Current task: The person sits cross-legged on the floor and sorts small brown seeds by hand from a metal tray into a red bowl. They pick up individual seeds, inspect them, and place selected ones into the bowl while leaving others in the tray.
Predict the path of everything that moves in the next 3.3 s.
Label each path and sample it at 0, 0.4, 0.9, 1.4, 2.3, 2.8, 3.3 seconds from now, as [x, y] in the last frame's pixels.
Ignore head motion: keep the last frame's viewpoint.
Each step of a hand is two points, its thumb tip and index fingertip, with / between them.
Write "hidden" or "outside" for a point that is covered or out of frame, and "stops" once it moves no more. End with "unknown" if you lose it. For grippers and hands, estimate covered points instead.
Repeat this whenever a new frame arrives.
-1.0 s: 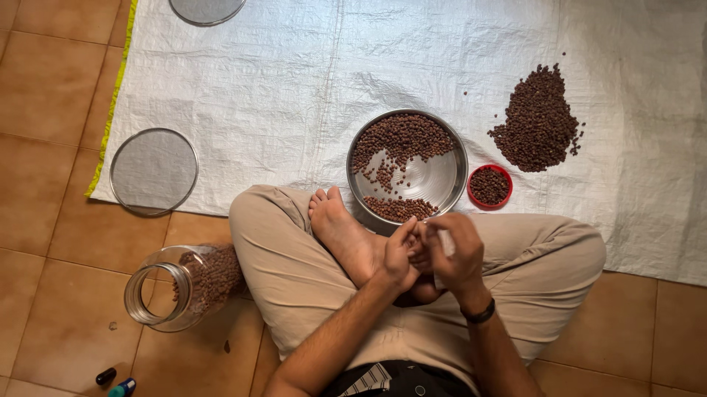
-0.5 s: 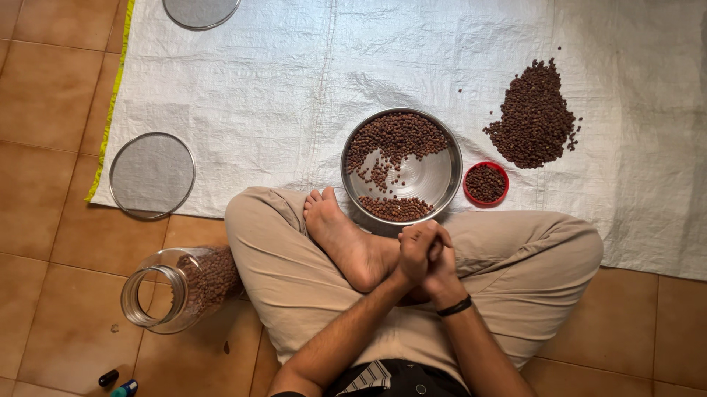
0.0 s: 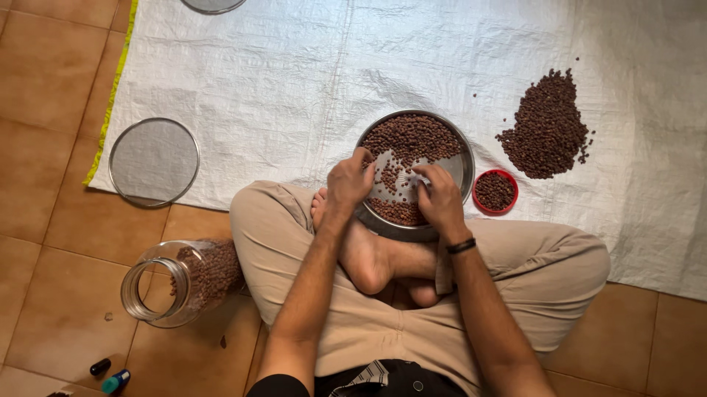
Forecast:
left hand: [374, 163]/[368, 159] [373, 166]/[373, 167] [369, 162]/[367, 159] [365, 153]/[366, 157] [374, 152]/[374, 155] [382, 158]/[381, 153] [374, 153]/[374, 154]
right hand: [421, 181]/[415, 169] [426, 173]/[419, 164] [399, 169]/[402, 165] [417, 170]/[416, 169] [410, 172]/[409, 159] [431, 172]/[426, 164] [407, 169]/[409, 164]

